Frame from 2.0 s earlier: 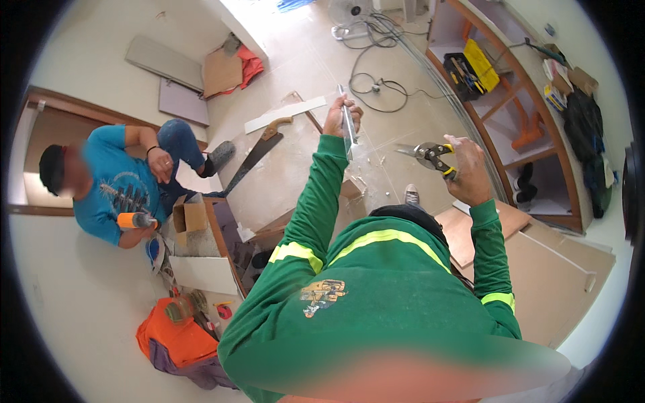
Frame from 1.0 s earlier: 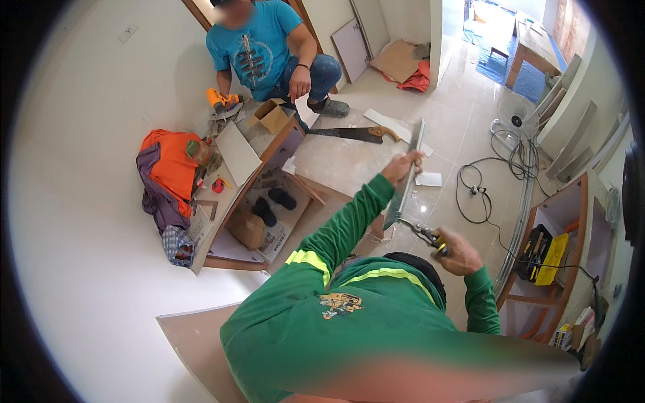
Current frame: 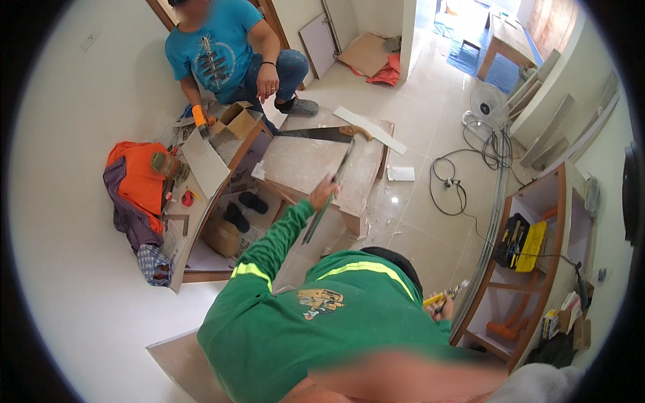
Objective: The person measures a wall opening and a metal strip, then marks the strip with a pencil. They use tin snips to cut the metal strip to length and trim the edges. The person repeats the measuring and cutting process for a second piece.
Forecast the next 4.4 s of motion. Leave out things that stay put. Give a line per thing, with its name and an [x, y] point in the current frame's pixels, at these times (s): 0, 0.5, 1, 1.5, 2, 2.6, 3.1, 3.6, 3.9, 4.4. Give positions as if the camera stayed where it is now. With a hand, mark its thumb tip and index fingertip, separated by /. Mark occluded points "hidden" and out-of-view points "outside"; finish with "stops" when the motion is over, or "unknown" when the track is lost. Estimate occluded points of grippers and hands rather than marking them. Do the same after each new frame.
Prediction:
grey metal strip: [329, 191] [405, 217] [393, 240] [372, 186] [390, 173] [384, 196] [382, 208] [409, 198] [395, 189] [388, 190]
yellow and black tin snips: [443, 296] [445, 280] [447, 254] [447, 240] [414, 219] [426, 228] [442, 245] [438, 237] [423, 240] [404, 245]
left hand: [338, 185]/[342, 179] [398, 222]/[394, 231] [389, 248]/[387, 245] [374, 192]/[367, 187] [396, 178]/[392, 165] [388, 201]/[383, 195] [383, 221]/[378, 214] [408, 200]/[402, 198] [394, 189]/[389, 191] [388, 191]/[382, 194]
right hand: [445, 292]/[440, 293] [448, 277]/[440, 279] [441, 259]/[440, 262] [436, 257]/[438, 250] [409, 236]/[416, 222] [419, 239]/[421, 236] [436, 254]/[434, 253] [424, 252]/[427, 241] [407, 256]/[412, 246] [388, 255]/[393, 252]

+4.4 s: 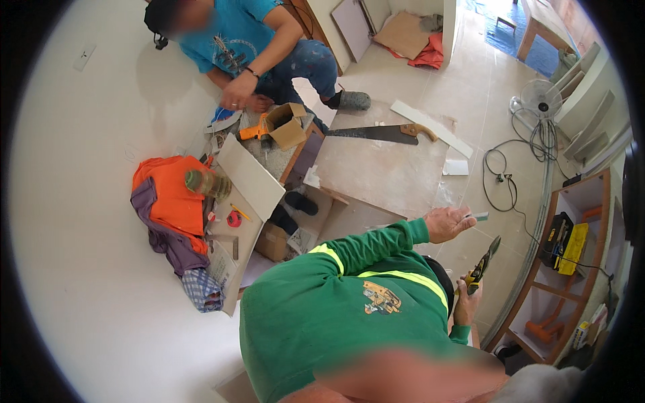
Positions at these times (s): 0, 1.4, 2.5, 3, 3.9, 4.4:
grey metal strip: [472, 217] [430, 222] [438, 230] [421, 221] [414, 187] [428, 206]
yellow and black tin snips: [479, 270] [480, 271] [466, 271] [458, 261] [443, 271] [455, 251]
left hand: [474, 221]/[463, 218] [490, 233]/[478, 219] [487, 245]/[473, 236] [474, 245]/[462, 228] [433, 207]/[441, 190] [430, 175]/[425, 163]
right hand: [463, 281]/[467, 277] [469, 284]/[477, 274] [456, 281]/[457, 286] [446, 270]/[443, 274] [445, 282]/[453, 279] [455, 263]/[463, 260]

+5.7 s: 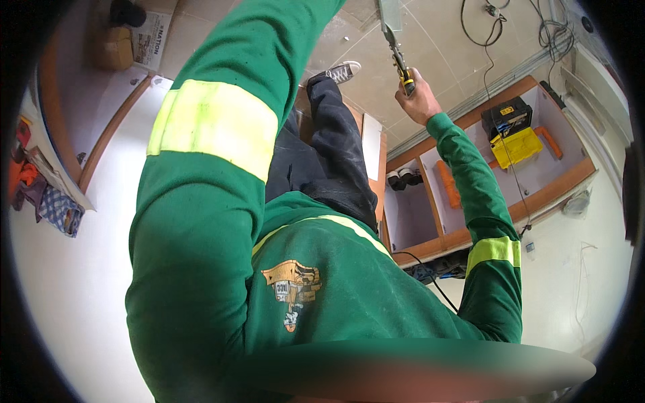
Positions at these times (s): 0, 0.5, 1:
yellow and black tin snips: [400, 63] [397, 61] [427, 61]
right hand: [401, 91]/[405, 81] [396, 84]/[401, 76] [439, 95]/[448, 91]

